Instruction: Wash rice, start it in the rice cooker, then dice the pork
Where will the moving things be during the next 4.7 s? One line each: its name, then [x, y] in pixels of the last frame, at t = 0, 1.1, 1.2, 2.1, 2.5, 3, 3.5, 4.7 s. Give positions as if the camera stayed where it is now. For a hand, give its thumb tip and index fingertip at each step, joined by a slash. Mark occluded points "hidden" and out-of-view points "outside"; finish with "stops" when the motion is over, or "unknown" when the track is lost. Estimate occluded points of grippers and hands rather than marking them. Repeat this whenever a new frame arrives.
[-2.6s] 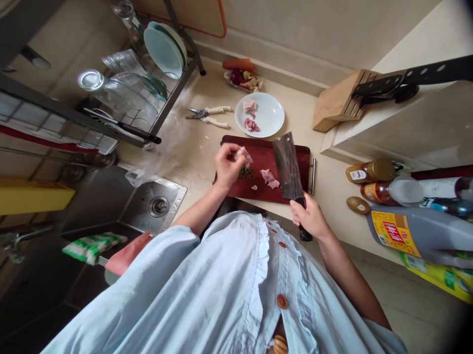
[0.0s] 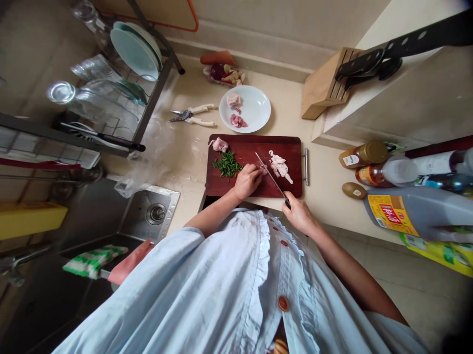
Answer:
cleaver with black handle: [271, 176] [271, 180] [274, 173] [271, 177] [256, 169] [268, 181] [262, 174] [272, 175]
lean pink pork portion: [263, 169] [262, 171] [262, 171] [261, 171] [258, 172] [260, 174] [261, 174] [267, 179]
right hand: [284, 204]/[281, 195] [286, 205]/[282, 197] [285, 202]/[282, 194] [287, 206]/[282, 196] [273, 195]/[270, 189] [286, 209]/[281, 199] [277, 200]/[272, 195] [287, 204]/[282, 196]

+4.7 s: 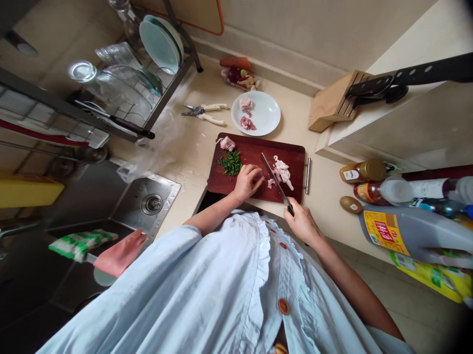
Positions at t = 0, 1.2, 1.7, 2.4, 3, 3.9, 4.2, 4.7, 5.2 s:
cleaver with black handle: [275, 179] [271, 187] [274, 183] [277, 189] [261, 168] [267, 175] [270, 170] [268, 179] [258, 166]
right hand: [286, 209]/[282, 201] [282, 214]/[277, 207] [284, 213]/[281, 210] [285, 215]/[282, 204] [273, 197]/[270, 189] [275, 203]/[272, 197] [275, 196]/[272, 189] [277, 204]/[273, 198] [271, 196]/[269, 188]

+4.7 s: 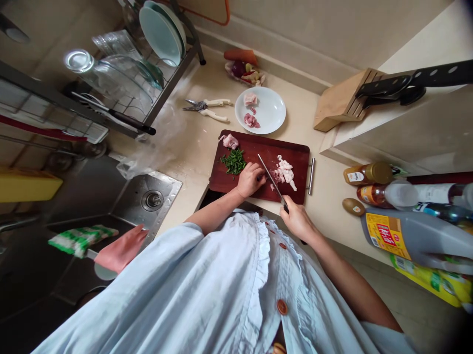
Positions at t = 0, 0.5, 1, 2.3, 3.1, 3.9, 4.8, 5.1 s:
cleaver with black handle: [271, 179] [262, 165] [273, 169] [278, 173] [275, 181] [272, 175] [274, 178] [273, 183]
right hand: [280, 205]/[276, 198] [274, 196]/[272, 188] [277, 193]/[275, 182] [280, 196]/[277, 190] [285, 211]/[281, 204] [277, 198]/[274, 192] [280, 207]/[278, 200] [282, 212]/[278, 206]

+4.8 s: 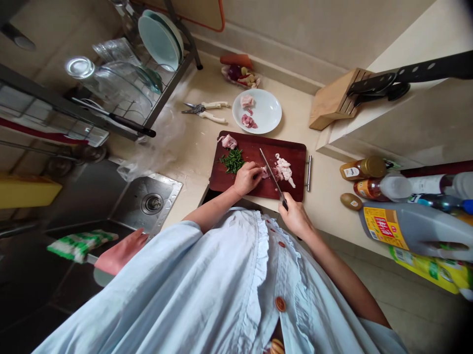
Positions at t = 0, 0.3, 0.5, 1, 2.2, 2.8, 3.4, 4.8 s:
cleaver with black handle: [273, 175] [272, 180] [269, 174] [265, 164] [263, 164] [272, 178] [280, 175] [267, 166]
right hand: [280, 203]/[277, 197] [282, 208]/[278, 203] [276, 199]/[273, 195] [273, 194]/[271, 189] [273, 193]/[270, 187] [280, 207]/[278, 207] [283, 201]/[281, 199] [273, 194]/[271, 190]

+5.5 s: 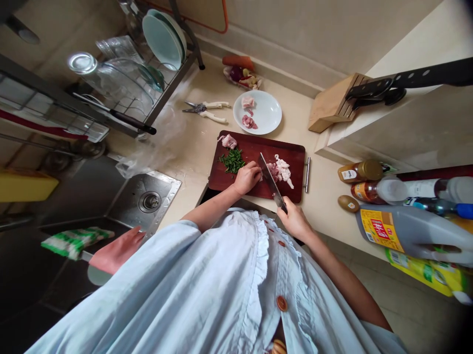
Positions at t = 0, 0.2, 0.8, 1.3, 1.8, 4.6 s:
cleaver with black handle: [271, 180] [270, 180] [265, 166] [273, 177] [269, 182] [314, 171]
left hand: [260, 173]/[261, 174] [260, 173]/[261, 174] [258, 174]/[260, 176] [258, 171]/[259, 173] [259, 173]/[260, 177] [283, 187]/[285, 188]
right hand: [280, 209]/[279, 208] [276, 206]/[276, 205] [273, 196]/[272, 193] [281, 206]/[279, 204] [279, 209]/[279, 210] [308, 202]/[308, 198]

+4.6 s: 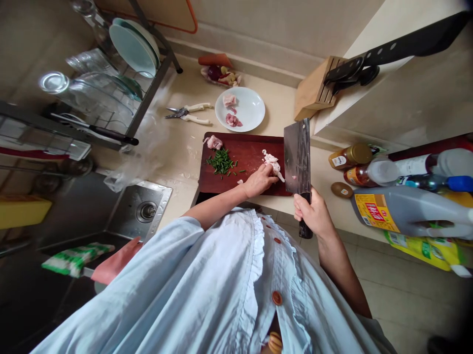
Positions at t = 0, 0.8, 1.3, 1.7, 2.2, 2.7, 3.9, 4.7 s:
cleaver with black handle: [298, 162] [294, 166] [291, 172] [284, 176] [264, 174] [269, 175] [271, 172] [270, 164]
lean pink pork portion: [269, 170] [268, 169] [245, 146] [237, 115] stops
small pork scrap: [240, 182] [240, 182] [240, 182] [240, 182] [240, 182] [240, 182] [243, 118] hidden
left hand: [273, 181]/[275, 182] [265, 175]/[266, 175] [253, 140]/[248, 140] [243, 105]/[240, 104] [213, 140]/[219, 139] [235, 175]/[236, 177] [246, 120]/[239, 123] [207, 121]/[198, 123]
right hand: [294, 194]/[295, 190] [291, 197]/[291, 192] [287, 201]/[289, 202] [280, 203]/[279, 199] [269, 202]/[270, 200] [274, 201]/[276, 201] [272, 200]/[273, 200] [274, 192]/[275, 190]

